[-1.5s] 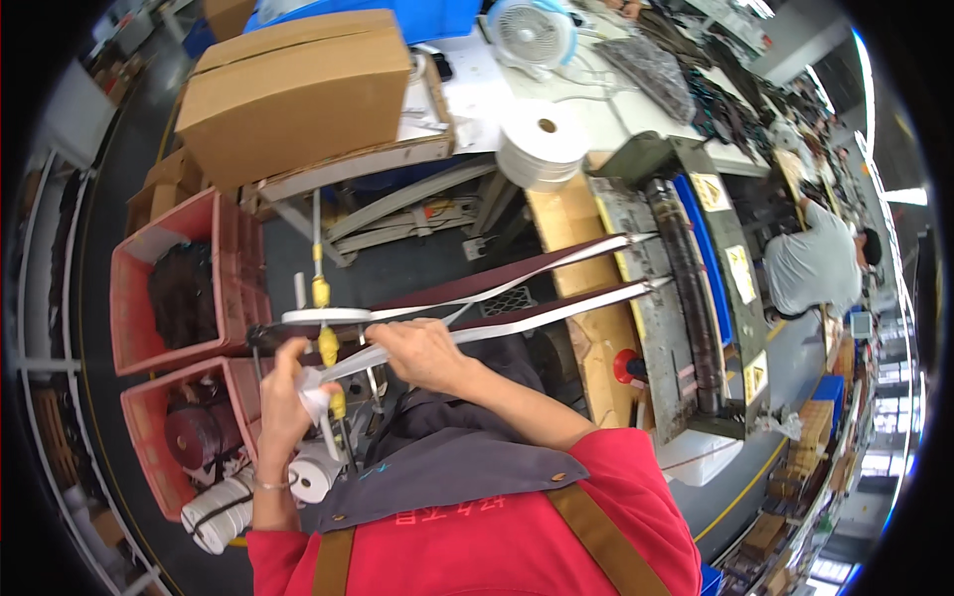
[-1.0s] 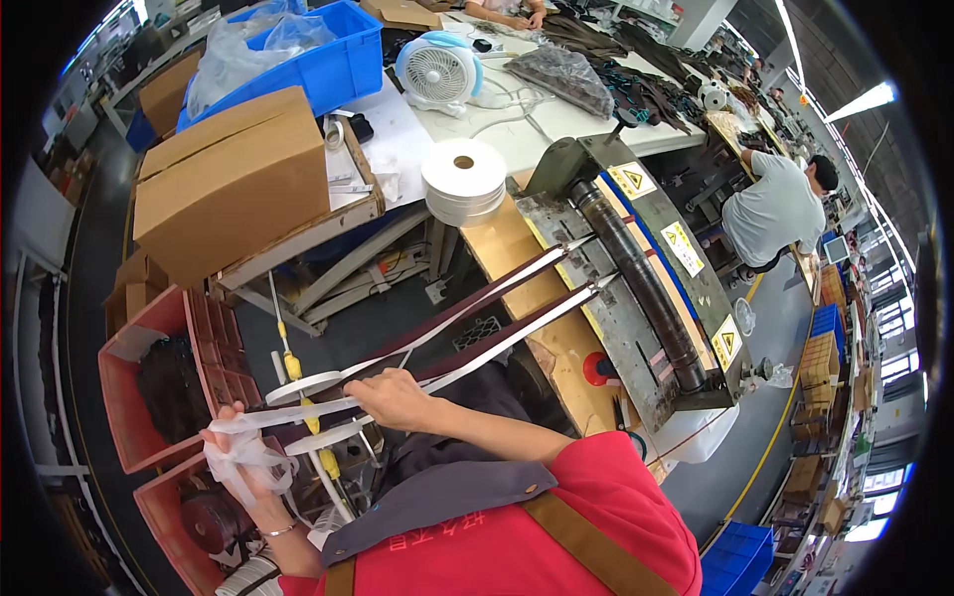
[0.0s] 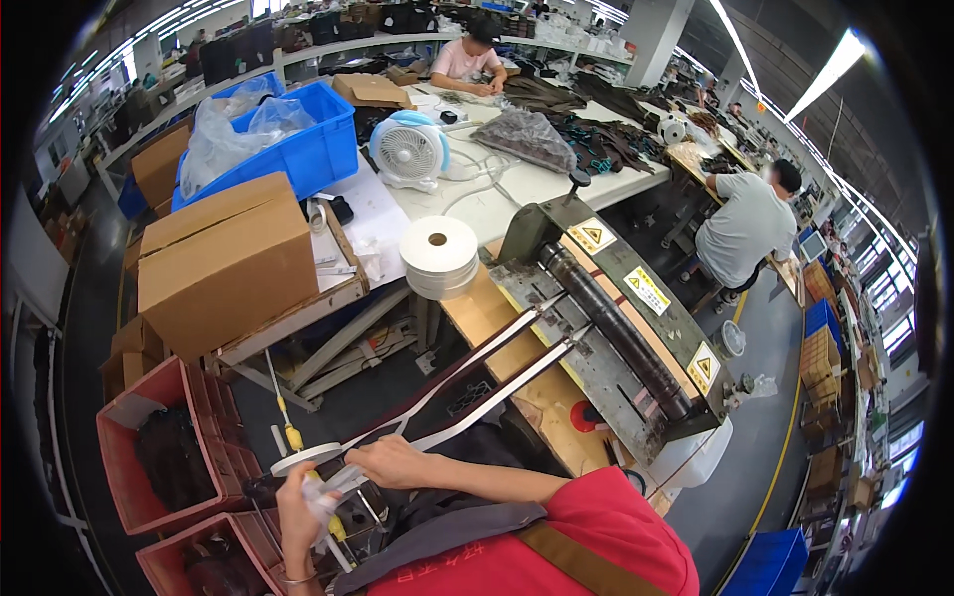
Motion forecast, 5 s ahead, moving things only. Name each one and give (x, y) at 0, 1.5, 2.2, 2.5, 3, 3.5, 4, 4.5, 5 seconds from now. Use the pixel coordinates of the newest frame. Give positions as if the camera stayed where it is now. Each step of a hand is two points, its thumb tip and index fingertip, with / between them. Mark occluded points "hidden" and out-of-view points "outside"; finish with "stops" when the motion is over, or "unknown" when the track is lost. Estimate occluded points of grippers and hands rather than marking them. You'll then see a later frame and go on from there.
bunch of translucent white tape backing strips: (320, 496) (310, 516) (358, 511) (378, 531) (386, 552) (337, 490) (344, 488) (366, 504) (286, 495)
left hand: (329, 484)/(315, 478) (289, 493)/(314, 495) (338, 491)/(338, 486) (357, 523)/(362, 526) (363, 563)/(366, 550) (321, 484)/(327, 497) (341, 482)/(342, 477) (382, 499)/(380, 489) (272, 528)/(271, 507)
right hand: (360, 468)/(357, 460) (351, 486)/(326, 463) (416, 498)/(391, 491) (398, 468)/(372, 447) (372, 466)/(360, 464) (343, 499)/(345, 522) (356, 480)/(364, 481) (319, 482)/(340, 493) (395, 476)/(373, 458)

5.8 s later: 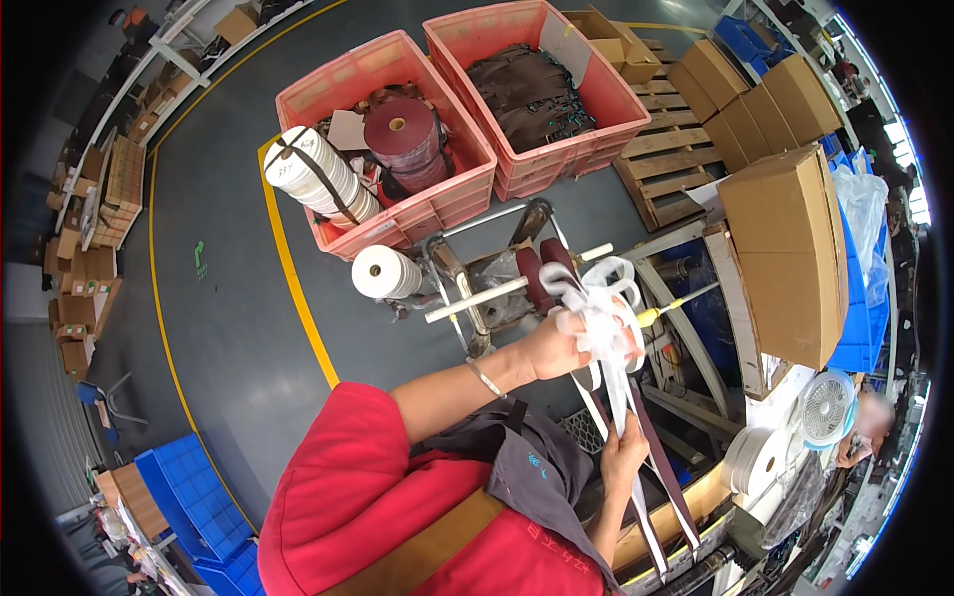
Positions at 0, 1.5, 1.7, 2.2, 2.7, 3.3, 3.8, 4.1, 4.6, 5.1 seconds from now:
bunch of translucent white tape backing strips: (599, 313) (630, 372) (596, 410) (616, 392) (593, 420) (635, 380) (614, 368) (594, 416) (623, 401) (605, 434)
left hand: (603, 310)/(623, 318) (630, 359)/(655, 375) (595, 421)/(613, 440) (612, 389)/(626, 372) (579, 442)/(594, 441) (643, 387)/(659, 356) (614, 360)/(649, 378) (597, 432)/(606, 444) (619, 401)/(630, 385) (597, 449)/(605, 451)
right hand: (618, 427)/(622, 412) (613, 424)/(615, 414) (619, 417)/(620, 410) (617, 422)/(617, 418) (628, 412)/(628, 408) (622, 420)/(623, 417) (633, 418)/(632, 414) (636, 414)/(636, 411) (629, 430)/(628, 426) (630, 416)/(631, 411)

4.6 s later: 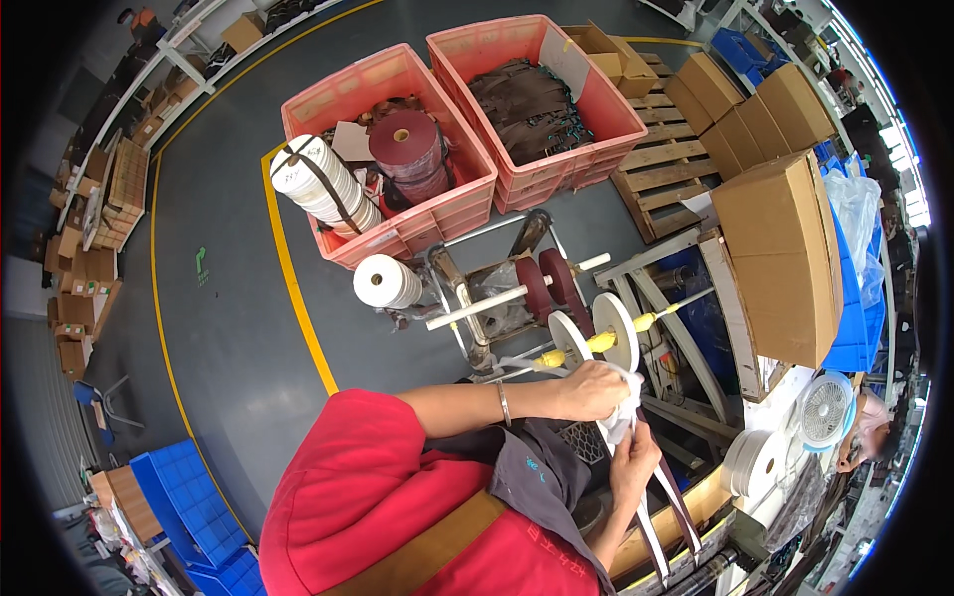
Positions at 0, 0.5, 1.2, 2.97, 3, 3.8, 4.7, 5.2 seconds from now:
bunch of translucent white tape backing strips: (622, 402) (604, 434) (630, 378) (661, 396) (662, 399) (641, 431) (650, 368) (630, 380)
left hand: (618, 401)/(628, 386) (598, 446)/(605, 449) (637, 388)/(660, 367) (677, 394)/(684, 381) (676, 394)/(684, 382) (629, 431)/(639, 430) (659, 381)/(668, 371) (631, 390)/(637, 386)
right hand: (628, 431)/(627, 427) (629, 417)/(630, 413) (613, 423)/(618, 417) (676, 444)/(701, 435) (676, 438)/(702, 429) (705, 418)/(699, 398) (619, 424)/(617, 410) (602, 399)/(643, 378)

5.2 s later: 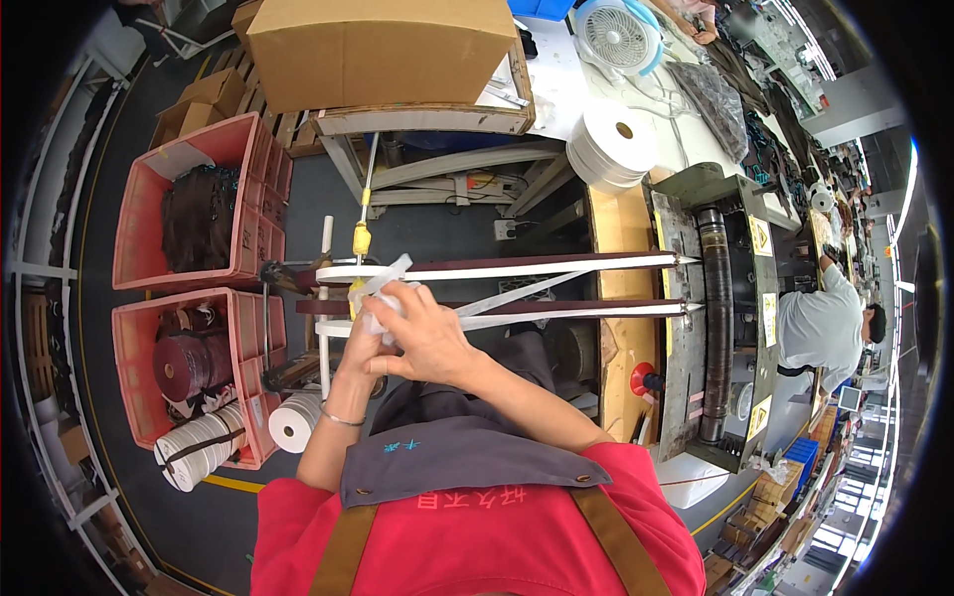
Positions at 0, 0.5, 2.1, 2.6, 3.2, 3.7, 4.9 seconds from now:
bunch of translucent white tape backing strips: (380, 305) (411, 298) (330, 384) (385, 383) (294, 303) (284, 312) (349, 313)
left hand: (397, 302)/(405, 287) (392, 363)/(388, 323) (344, 390)/(353, 380) (395, 398)/(412, 380) (292, 284)/(259, 245) (279, 293)/(249, 255) (368, 315)/(369, 280)
right hand: (378, 351)/(370, 302) (412, 282)/(408, 270) (392, 356)/(400, 347) (367, 343)/(385, 337) (418, 318)/(399, 283) (445, 326)/(415, 247) (375, 352)/(388, 342)

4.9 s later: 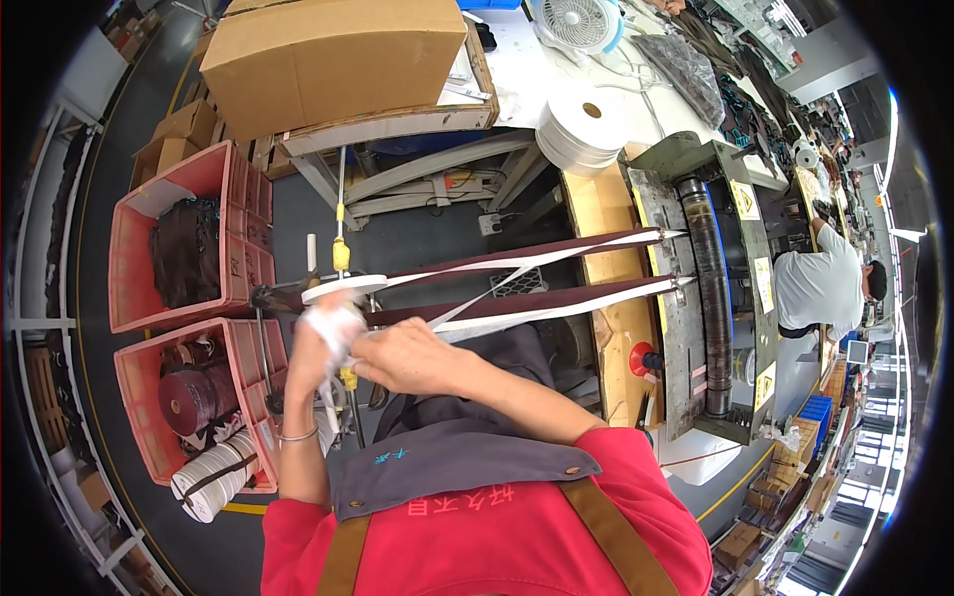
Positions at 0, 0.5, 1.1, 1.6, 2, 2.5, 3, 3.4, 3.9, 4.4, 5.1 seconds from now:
bunch of translucent white tape backing strips: (334, 331) (304, 355) (402, 364) (395, 309) (423, 349) (421, 337) (407, 313) (406, 307) (388, 318) (394, 294) (303, 335)
left hand: (353, 330)/(350, 295) (266, 339)/(293, 280) (402, 359)/(427, 341) (411, 307)/(407, 313) (423, 335)/(446, 326) (438, 336)/(443, 330) (405, 310)/(414, 279) (417, 305)/(420, 299) (388, 293)/(397, 283) (382, 362)/(361, 321) (316, 337)/(314, 314)
right hand: (363, 367)/(375, 355) (396, 359)/(402, 334) (419, 323)/(417, 323) (412, 323)/(421, 321) (434, 299)/(430, 302) (417, 304)/(426, 310) (441, 287)/(442, 289) (430, 307)/(437, 307) (378, 364)/(371, 291) (403, 277)/(394, 257) (321, 345)/(330, 281)

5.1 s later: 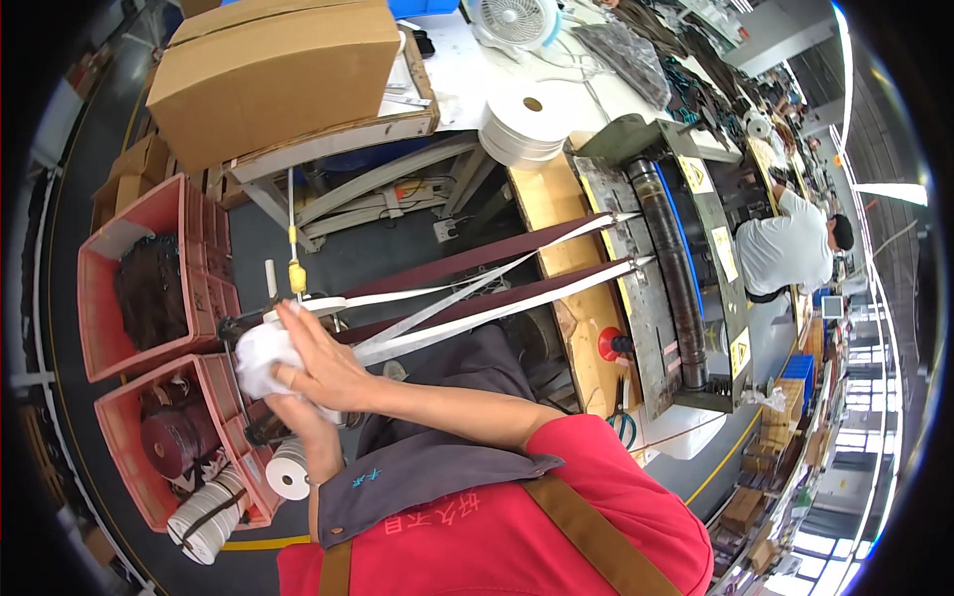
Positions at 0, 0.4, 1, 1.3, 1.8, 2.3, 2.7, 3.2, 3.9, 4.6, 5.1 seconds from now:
bunch of translucent white tape backing strips: (268, 361) (159, 394) (196, 366) (330, 405) (201, 345) (217, 334) (242, 344) (287, 336) (247, 335) (220, 338) (309, 351)
left hand: (281, 362)/(277, 339) (173, 400)/(172, 377) (191, 383)/(195, 353) (327, 404)/(335, 390) (192, 360)/(207, 318) (194, 341)/(217, 306) (230, 353)/(247, 324) (278, 348)/(307, 317) (229, 335)/(252, 331) (234, 328)/(225, 307) (308, 352)/(296, 320)
right hand: (286, 369)/(288, 304) (339, 364)/(324, 343) (336, 369)/(349, 361) (320, 381)/(335, 367) (364, 332)/(351, 310) (320, 327)/(307, 307) (286, 339)/(274, 321) (291, 367)/(311, 379) (353, 362)/(335, 322) (349, 376)/(356, 367) (308, 357)/(300, 333)

